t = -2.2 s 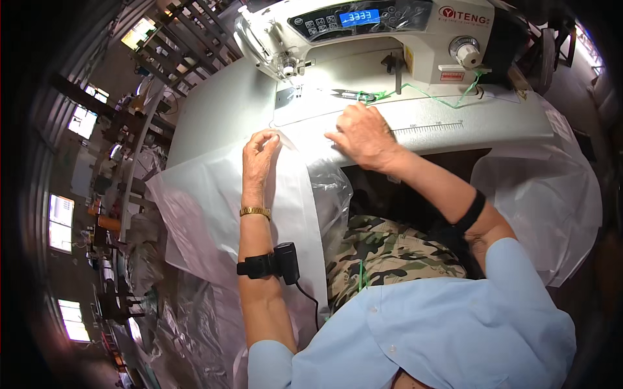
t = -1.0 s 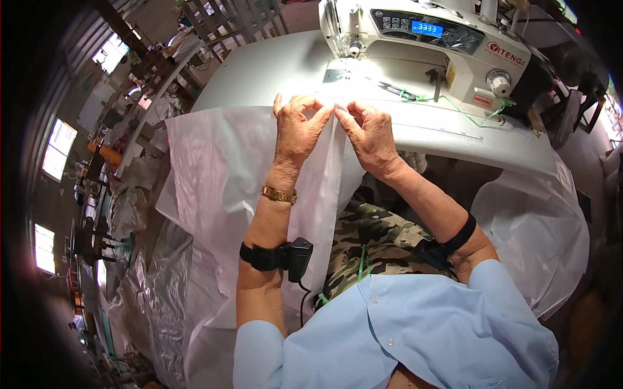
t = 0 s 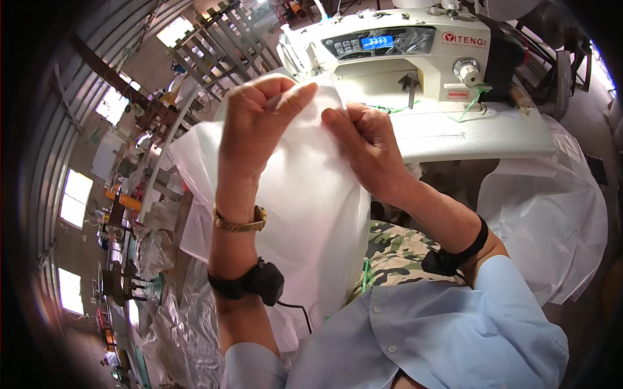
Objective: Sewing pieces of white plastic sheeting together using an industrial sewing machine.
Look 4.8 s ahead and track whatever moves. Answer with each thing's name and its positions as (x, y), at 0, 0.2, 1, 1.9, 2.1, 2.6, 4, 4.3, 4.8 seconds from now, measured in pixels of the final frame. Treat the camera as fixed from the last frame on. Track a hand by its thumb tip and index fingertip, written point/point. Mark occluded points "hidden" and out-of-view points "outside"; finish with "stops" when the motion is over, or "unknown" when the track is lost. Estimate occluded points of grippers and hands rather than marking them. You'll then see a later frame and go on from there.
white plastic sheeting: (287, 199) (299, 214) (305, 209) (247, 195) (250, 193) (255, 189) (256, 179) stops
left hand: (309, 87)/(299, 112) (325, 108)/(324, 115) (325, 118)/(322, 127) (326, 107)/(322, 117) (327, 106)/(322, 117) (330, 113)/(325, 116) (323, 124)/(323, 120) (323, 119)/(323, 115) (321, 116)/(320, 115)
right hand: (324, 114)/(329, 141) (339, 130)/(339, 135) (349, 165)/(347, 142) (342, 130)/(340, 113) (344, 131)/(342, 113) (336, 115)/(335, 115) (336, 110)/(339, 112) (334, 107)/(341, 107) (330, 93)/(330, 92)

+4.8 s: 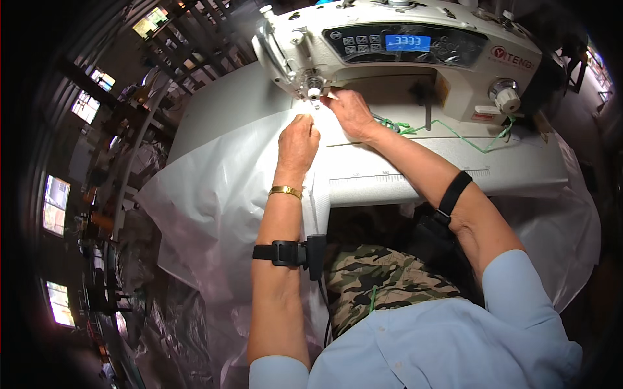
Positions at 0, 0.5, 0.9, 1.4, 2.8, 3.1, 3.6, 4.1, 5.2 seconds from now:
white plastic sheeting: (232, 209) (228, 211) (228, 206) (221, 220) (267, 230) (281, 237) (252, 247) (243, 257) (279, 288)
left hand: (311, 127)/(309, 125) (309, 132)/(308, 131) (310, 133)/(309, 131) (306, 128)/(304, 126) (260, 161)/(247, 146) (259, 164)/(250, 149) (321, 252)/(302, 224) (268, 284)/(266, 276) (239, 269)/(239, 264)
right hand: (323, 99)/(322, 95) (323, 95)/(325, 100) (321, 95)/(322, 96) (326, 104)/(330, 108) (331, 268)/(331, 266) (396, 272)/(388, 268) (341, 275)/(343, 273) (310, 243)/(327, 220) (416, 306)/(433, 287)

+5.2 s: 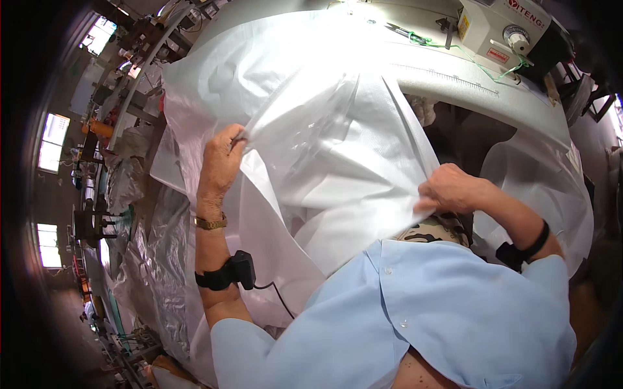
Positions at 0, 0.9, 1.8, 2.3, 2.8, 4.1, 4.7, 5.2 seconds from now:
white plastic sheeting: (277, 160) (260, 130) (259, 132) (258, 124) (248, 128) (252, 141) (246, 151) (242, 106)
left hand: (239, 141)/(240, 137) (272, 166)/(274, 159) (314, 167)/(318, 165) (302, 145)/(310, 154) (294, 135)/(300, 144) (311, 150)/(319, 148) (320, 146)/(324, 149) (271, 135)/(275, 137)
right hand: (416, 212)/(434, 199) (336, 155)/(343, 146) (314, 172)/(322, 176) (315, 188)/(311, 183) (334, 119)/(331, 126) (387, 134)/(396, 129) (327, 187)/(333, 180) (334, 124)/(340, 121)

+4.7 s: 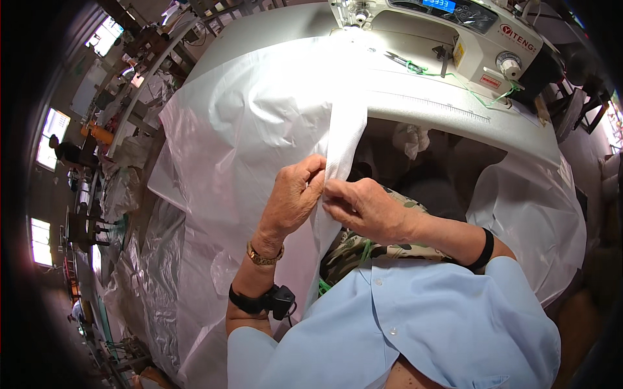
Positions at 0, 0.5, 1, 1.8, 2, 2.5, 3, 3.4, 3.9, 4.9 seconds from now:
white plastic sheeting: (253, 170) (251, 127) (246, 99) (244, 186) (243, 187) (244, 183) (244, 163) (244, 147) (259, 116) (253, 104)
left hand: (323, 169)/(326, 172) (277, 156)/(281, 159) (284, 153)/(287, 154) (319, 189)/(316, 175) (321, 186)/(313, 164) (318, 181)/(317, 166) (308, 188)/(311, 158) (332, 176)/(334, 166) (341, 159)/(335, 164) (344, 72)/(341, 66)
right hand: (329, 208)/(335, 202) (336, 149)/(341, 146) (238, 174)/(244, 172) (339, 120)/(337, 113) (339, 124)/(331, 118) (342, 126)/(332, 121) (335, 118)/(341, 107) (343, 109)/(347, 93) (339, 87)/(344, 71) (355, 64)/(345, 46)

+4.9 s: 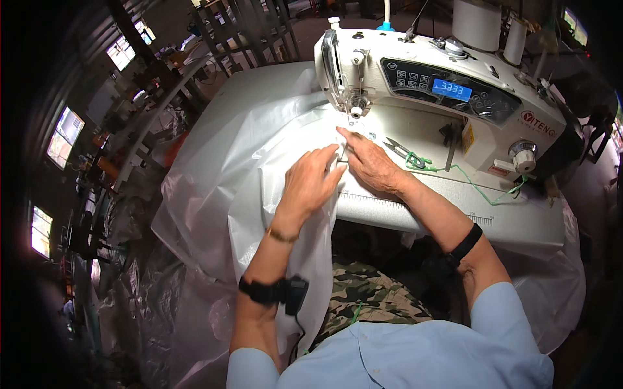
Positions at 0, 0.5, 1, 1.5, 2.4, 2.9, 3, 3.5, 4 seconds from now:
white plastic sheeting: (243, 199) (274, 213) (277, 222) (245, 227) (251, 222) (243, 255) (246, 261) (272, 262) (275, 235)
left hand: (338, 167)/(335, 158) (275, 179)/(273, 164) (275, 180)/(273, 163) (312, 232)/(291, 191) (234, 270)/(233, 251) (237, 263)/(227, 277) (237, 264)/(227, 280) (330, 294)/(330, 286) (295, 285)/(290, 280)
right hand: (352, 153)/(341, 130) (324, 247)/(333, 245) (305, 317)/(296, 295) (368, 274)/(377, 260) (308, 264)/(314, 264) (299, 340)/(301, 330) (354, 343)/(350, 334) (362, 358)/(374, 349) (395, 339)/(401, 331)

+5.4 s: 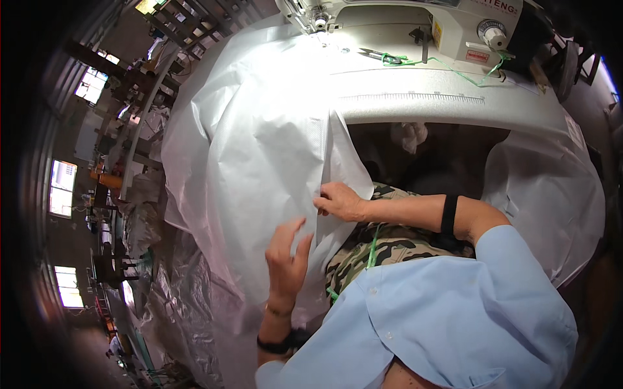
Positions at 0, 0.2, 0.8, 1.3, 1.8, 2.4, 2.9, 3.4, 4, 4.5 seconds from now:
white plastic sheeting: (263, 170) (257, 161) (252, 156) (257, 170) (261, 180) (262, 176) (257, 177) (251, 152) (251, 156) (245, 199)
left hand: (307, 233)/(302, 221) (312, 187)/(301, 182) (233, 166)/(228, 163) (297, 205)/(291, 206) (322, 208)/(327, 205) (306, 193)/(309, 198) (317, 196)/(318, 198) (280, 199)/(282, 203) (305, 209)/(304, 209) (313, 206)/(311, 193)
right hand: (315, 205)/(319, 205) (305, 214)/(303, 206) (292, 150)/(306, 140) (319, 229)/(320, 235) (324, 231)/(327, 225) (360, 176)/(366, 167) (325, 230)/(336, 227) (311, 195)/(314, 183) (325, 221)/(323, 216) (324, 134)/(318, 130)

